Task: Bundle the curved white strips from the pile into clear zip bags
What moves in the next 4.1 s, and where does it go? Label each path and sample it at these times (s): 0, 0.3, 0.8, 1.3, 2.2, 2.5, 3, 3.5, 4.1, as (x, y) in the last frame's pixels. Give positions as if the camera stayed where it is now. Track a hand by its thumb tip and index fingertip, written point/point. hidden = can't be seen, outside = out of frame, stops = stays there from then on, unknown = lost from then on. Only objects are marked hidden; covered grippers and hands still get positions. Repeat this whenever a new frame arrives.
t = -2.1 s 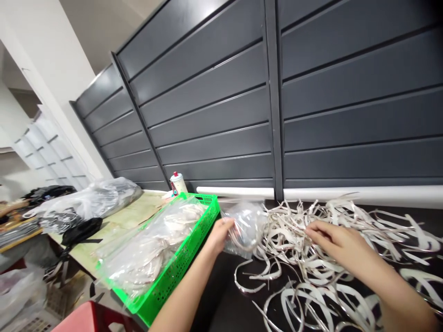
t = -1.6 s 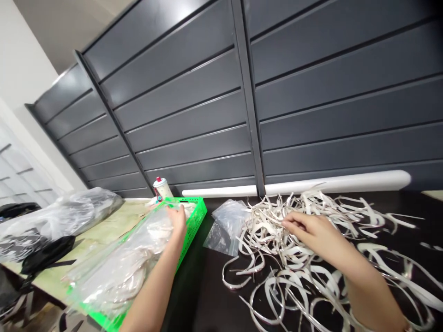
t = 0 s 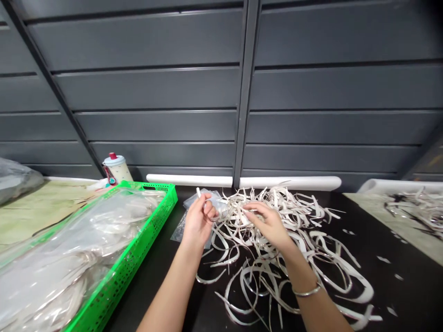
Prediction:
bundle of curved white strips: (205, 202) (196, 198) (201, 199) (217, 206) (210, 196) stops
left hand: (210, 192)/(212, 197) (200, 191)/(205, 194) (208, 194)/(214, 196) (213, 195)/(222, 196) (220, 199)/(222, 200) (221, 200)/(223, 201) stops
right hand: (244, 215)/(240, 210) (234, 224)/(230, 223) (234, 214)/(232, 216) (232, 222)/(229, 228) (248, 225)/(246, 225) (249, 225)/(250, 224) (249, 209)/(248, 216) (257, 210)/(261, 223) (247, 225)/(242, 218)

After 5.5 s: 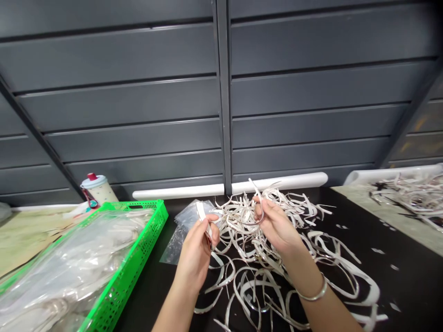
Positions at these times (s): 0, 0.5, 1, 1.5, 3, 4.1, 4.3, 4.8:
bundle of curved white strips: (204, 217) (211, 222) (215, 222) (190, 215) (203, 220) (188, 216) (190, 216) (194, 217)
left hand: (210, 218)/(217, 219) (216, 220)/(223, 220) (216, 226)/(225, 222) (207, 221)/(206, 216) (216, 225)/(219, 222) (200, 217)/(202, 211) (202, 218)/(204, 212) (207, 217)/(210, 212)
right hand: (259, 201)/(253, 200) (244, 212)/(249, 214) (227, 223)/(228, 227) (247, 225)/(244, 225) (232, 219)/(239, 219) (242, 230)/(242, 232) (247, 222)/(244, 216) (244, 219)/(238, 224)

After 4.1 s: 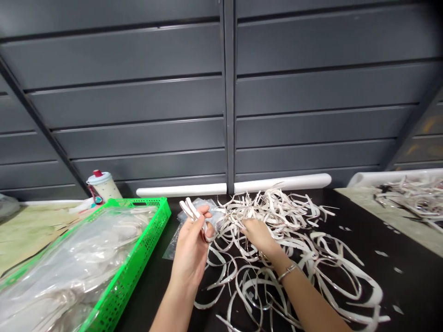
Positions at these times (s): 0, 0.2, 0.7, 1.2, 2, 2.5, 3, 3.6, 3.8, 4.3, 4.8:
bundle of curved white strips: (193, 212) (195, 212) (199, 214) (216, 221) (215, 228) (201, 225) (184, 221) (184, 224) (184, 227) (190, 230) (206, 227)
left hand: (206, 214)/(207, 207) (207, 214)/(208, 208) (212, 214)/(214, 209) (227, 225)/(230, 228) (222, 225)/(226, 230) unknown
right hand: (245, 229)/(244, 230) (250, 221)/(247, 215) (248, 217)/(242, 222) (239, 229)/(231, 231) (229, 249)/(225, 256) (254, 217)/(243, 214) (253, 226)/(249, 229) (258, 215)/(253, 216) (266, 243)/(270, 248) (273, 231)/(269, 233) (266, 234)/(276, 228)

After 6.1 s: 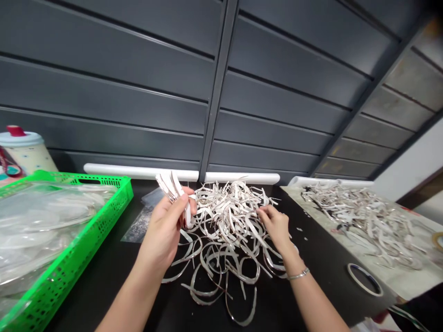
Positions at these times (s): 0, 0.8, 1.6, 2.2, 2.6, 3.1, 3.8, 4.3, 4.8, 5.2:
bundle of curved white strips: (177, 194) (196, 204) (212, 215) (216, 227) (227, 234) (282, 206) (281, 208) (256, 206) (249, 205) (247, 204)
clear zip bag with red seal line: (137, 228) (137, 228) (137, 228) (137, 228) (137, 228) (137, 228) (147, 227) (195, 200) (222, 216) (220, 221)
left hand: (190, 195)/(191, 194) (205, 199)/(206, 205) (219, 204)/(216, 208) (212, 212)/(215, 206) (231, 224)/(228, 214) (187, 207)/(188, 205) (169, 224)/(163, 226) (196, 202)/(191, 214) (216, 217)/(208, 229) (220, 220)/(214, 221)
right hand: (258, 211)/(258, 214) (225, 213)/(224, 214) (208, 241)/(205, 220) (221, 246)/(229, 252) (243, 268)/(221, 281) (283, 221)/(278, 236) (277, 226)/(271, 240) (243, 217)/(239, 228) (233, 211)/(231, 219) (224, 221)/(226, 227)

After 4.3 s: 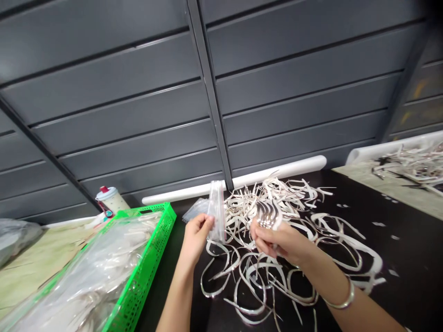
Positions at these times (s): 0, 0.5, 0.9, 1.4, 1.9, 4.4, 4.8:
bundle of curved white strips: (268, 214) (264, 212) (262, 211) (253, 222) (266, 211) hidden (250, 254)
clear zip bag with red seal line: (216, 213) (239, 227) (238, 233) (245, 248) (248, 249) (255, 245) (249, 250)
left hand: (213, 217)/(213, 228) (232, 230)/(229, 242) (237, 232)/(233, 234) (243, 240)/(234, 254) (230, 237)/(224, 245) (258, 255)/(263, 253) (235, 233)/(234, 248)
right hand: (253, 229)/(254, 240) (245, 223)/(249, 230) (240, 234)/(244, 239) (240, 255)/(244, 253) (248, 237)/(253, 242) unknown

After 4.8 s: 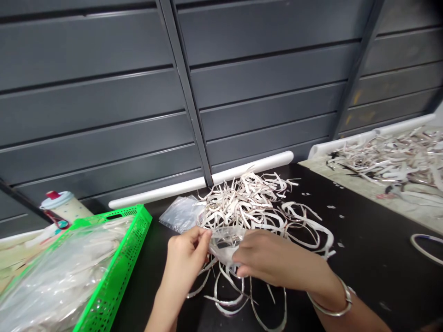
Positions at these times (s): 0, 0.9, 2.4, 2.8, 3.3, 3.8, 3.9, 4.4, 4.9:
bundle of curved white strips: (227, 251) (214, 234) (214, 258) (224, 273) (227, 279) (230, 264) (230, 249) (71, 228) hidden
clear zip bag with red seal line: (226, 247) (214, 230) (213, 255) (222, 271) (227, 278) (229, 264) (229, 247) (65, 227) (70, 250)
left hand: (213, 232)/(211, 247) (185, 212)/(186, 220) (186, 245)/(188, 255) (198, 257)/(199, 265) (211, 271)/(213, 281) (222, 286)/(222, 272) (211, 259)/(213, 266) (63, 227)/(72, 225) (47, 235)/outside
right hand: (232, 271)/(244, 271) (233, 222)/(227, 203) (228, 253)/(229, 258) (237, 257)/(233, 251) (233, 262)/(236, 272) (247, 237)/(251, 246) (252, 231)/(251, 235) stops

